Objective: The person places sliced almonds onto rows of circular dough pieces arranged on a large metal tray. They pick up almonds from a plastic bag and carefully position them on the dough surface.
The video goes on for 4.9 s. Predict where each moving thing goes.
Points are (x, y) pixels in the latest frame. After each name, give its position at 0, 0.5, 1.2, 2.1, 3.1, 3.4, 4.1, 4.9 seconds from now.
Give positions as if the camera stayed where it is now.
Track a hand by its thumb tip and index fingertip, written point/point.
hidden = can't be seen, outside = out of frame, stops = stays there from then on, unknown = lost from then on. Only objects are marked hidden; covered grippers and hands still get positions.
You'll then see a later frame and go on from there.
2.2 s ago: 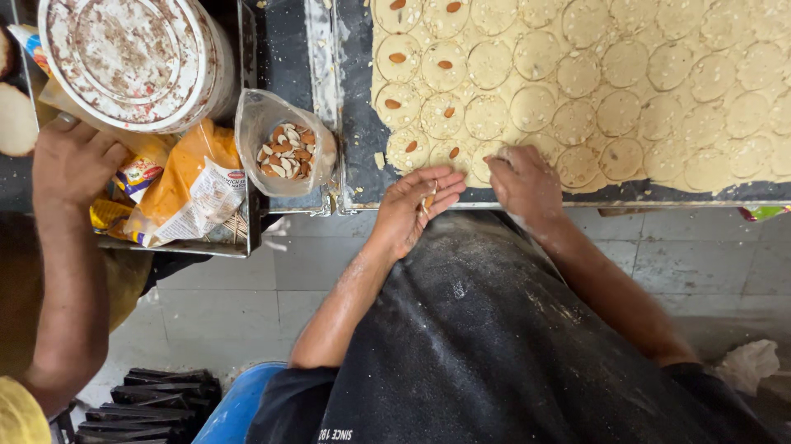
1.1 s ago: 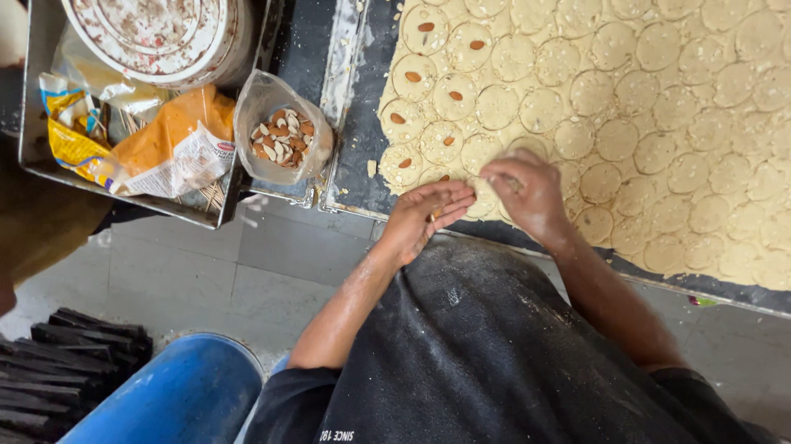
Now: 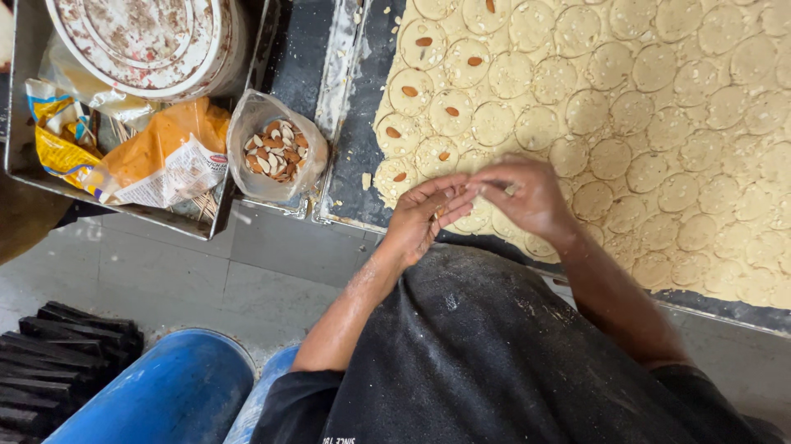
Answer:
first handful of sliced almonds: (438, 213) (430, 191) (444, 189) (451, 191) (466, 169) (474, 157) (466, 145) (467, 134)
almond slice: (494, 201) (496, 228) stops
almond slice: hidden (496, 128) (502, 182) stops
almond slice: hidden hidden (511, 98) (539, 101) stops
almond slice: hidden hidden hidden (506, 118) (557, 67) stops
left hand: (448, 190)/(464, 177) (451, 187)/(455, 176) (442, 169)/(467, 157) (461, 169)/(478, 152) (466, 135)/(487, 123) (469, 120)/(494, 108) (447, 104)/(491, 93) (494, 127)/(502, 107)
right hand: (474, 185)/(471, 181) (498, 143)/(495, 137) (515, 101)/(514, 100) (507, 119)/(502, 120) (492, 150)/(481, 139) (495, 144)/(491, 137) (566, 17)/(577, 10) (516, 114)/(509, 95)

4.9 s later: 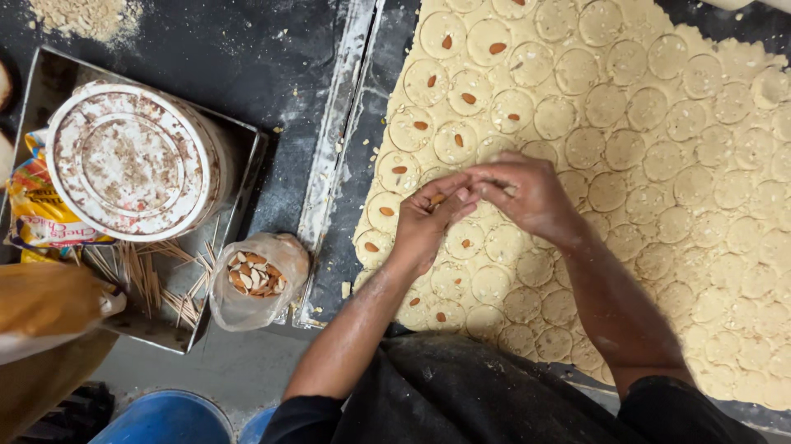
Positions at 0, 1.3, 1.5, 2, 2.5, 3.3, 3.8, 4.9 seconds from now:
first handful of sliced almonds: (436, 201) (448, 215) (450, 217) (438, 208) (458, 214) (458, 228) (463, 224) (458, 240)
almond slice: (471, 183) (558, 75) stops
almond slice: hidden (494, 171) (563, 52) (554, 17) (562, 19) stops
left hand: (460, 196)/(467, 180) (460, 184)/(473, 181) (459, 210)/(479, 181) (460, 206)/(469, 191) (464, 192)/(479, 173) (463, 230)/(478, 216) (461, 216)/(475, 200) (460, 232)/(461, 227)
right hand: (477, 187)/(470, 171) (489, 164)/(482, 165) (571, 47)/(556, 61) (565, 36)/(556, 27) (486, 199)/(482, 191) (610, 51)/(601, 38) (505, 151)/(505, 130) (575, 72)/(581, 71)

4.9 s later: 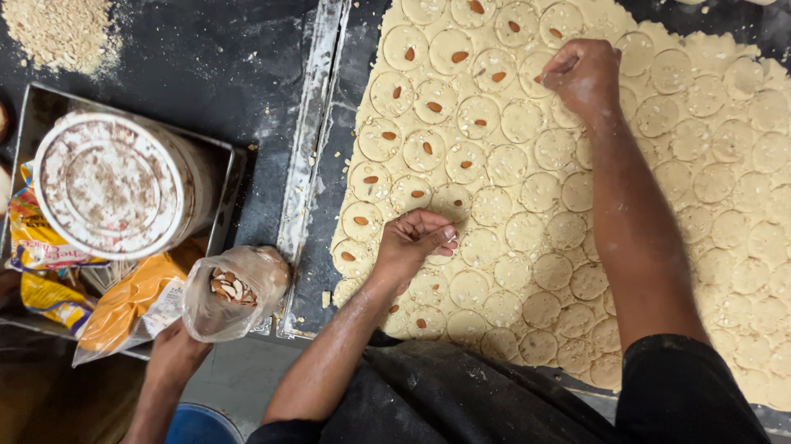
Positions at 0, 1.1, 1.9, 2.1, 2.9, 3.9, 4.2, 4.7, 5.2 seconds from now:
almond slice: (539, 79) (509, 61) stops
almond slice: hidden (521, 107) (491, 96) stops
almond slice: hidden hidden hidden (486, 169) (466, 130) stops
left hand: (448, 231)/(449, 227) (433, 231)/(439, 219) (438, 240)/(453, 227) (434, 246)/(450, 230) (432, 245)/(432, 239) (424, 241)/(419, 235) (422, 241)/(418, 232) (420, 244)/(420, 237) (408, 245)/(411, 237)
right hand: (543, 71)/(549, 69) (525, 122)/(515, 114) (458, 241)/(449, 235) (494, 175)/(488, 169) (443, 226)/(443, 223) (473, 176)/(467, 171) (473, 182)/(459, 167) (463, 188)/(461, 185) (470, 177)/(483, 176)

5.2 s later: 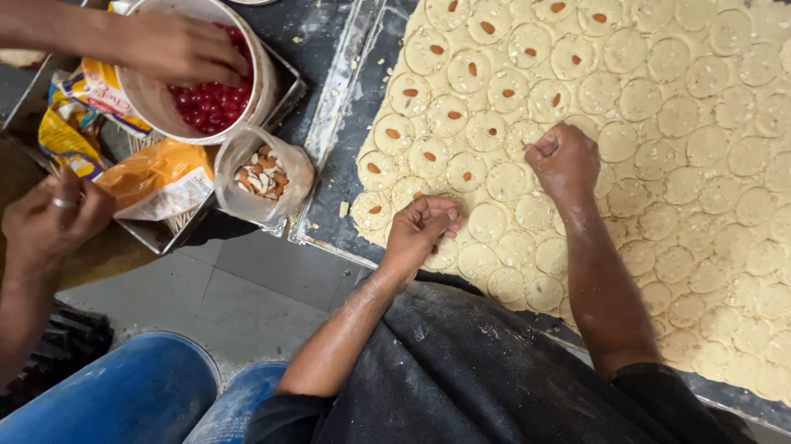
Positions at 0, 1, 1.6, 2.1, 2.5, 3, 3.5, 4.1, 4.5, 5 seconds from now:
second handful of sliced almonds: hidden hidden (371, 187) (410, 228) (438, 256) (406, 244) (399, 248) (412, 244) (418, 245) (435, 235)
almond slice: (528, 147) (543, 176) stops
almond slice: hidden hidden hidden hidden hidden hidden hidden (505, 223) (483, 209) (481, 223)
left hand: (451, 213)/(455, 206) (345, 222)/(361, 225) (379, 227)/(409, 231) (418, 230)/(437, 236) (442, 229)/(461, 237) (404, 222)/(424, 229) (396, 226)/(414, 233) (407, 224)/(431, 230) (414, 222)/(440, 230) (432, 211)/(455, 219)
right hand: (526, 149)/(542, 152) (344, 180)/(339, 165) (359, 202)/(356, 192) (415, 270)/(404, 250) (455, 263)/(443, 249) (491, 252)/(490, 242) (474, 250)/(477, 248) (511, 217)/(509, 210) (484, 218)/(481, 206) (457, 242)/(456, 226)

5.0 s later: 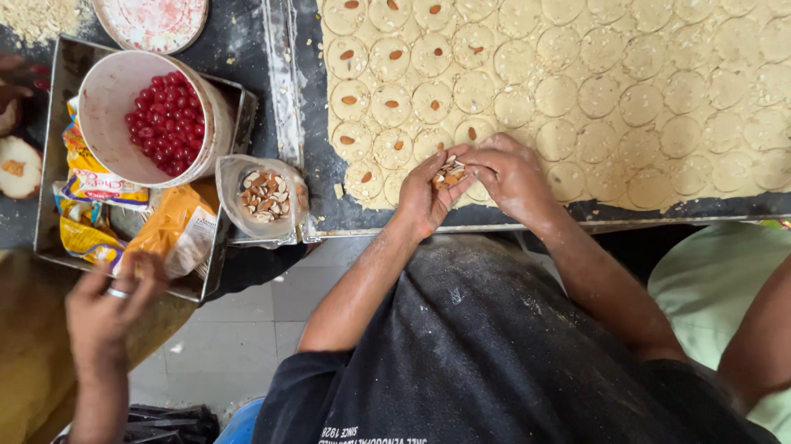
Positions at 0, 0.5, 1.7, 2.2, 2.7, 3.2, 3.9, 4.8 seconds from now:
second handful of sliced almonds: (450, 174) (442, 175) (474, 206) (473, 207) (454, 199) (454, 204) (442, 206) (484, 197)
almond slice: hidden hidden hidden hidden hidden (496, 199) (524, 190) hidden
left hand: (437, 152)/(463, 150) (426, 153)/(459, 151) (473, 183)/(491, 185) (473, 189)/(486, 188) (477, 197)/(483, 189) (481, 204)/(484, 202) (452, 199)/(458, 198) (502, 192)/(509, 186)
right hand: (469, 168)/(460, 153) (499, 98)/(494, 94) (492, 211)/(490, 191) (497, 206)/(493, 188) (492, 199)/(489, 188) (489, 209)/(485, 186) (521, 203)/(519, 198) (531, 178)/(531, 169)

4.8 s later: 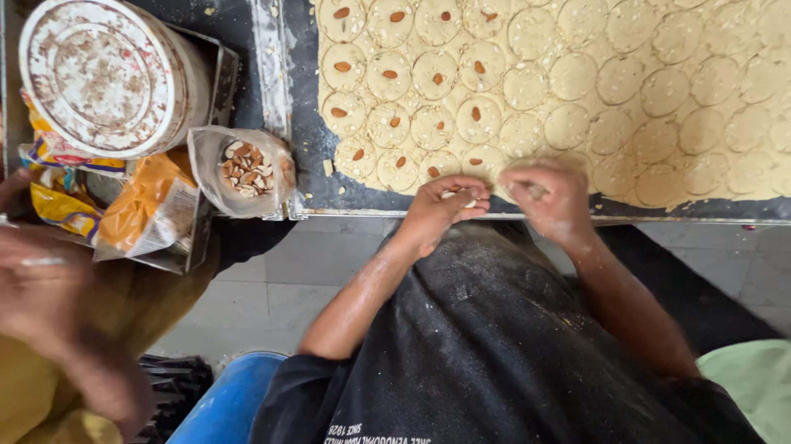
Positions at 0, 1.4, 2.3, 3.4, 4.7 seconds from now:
second handful of sliced almonds: (457, 196) (455, 175) (456, 147) (480, 148) (463, 108)
almond slice: (504, 180) (494, 138) stops
almond slice: hidden hidden (492, 128) (526, 56) (526, 56)
left hand: (475, 191)/(483, 185) (466, 165)/(477, 157) (482, 133)/(490, 125) (474, 118)/(495, 109) (490, 100)/(495, 94)
right hand: (506, 179)/(506, 170) (508, 112)/(506, 110) (498, 138)/(491, 124) (496, 133)/(485, 122) (529, 26)/(526, 13)

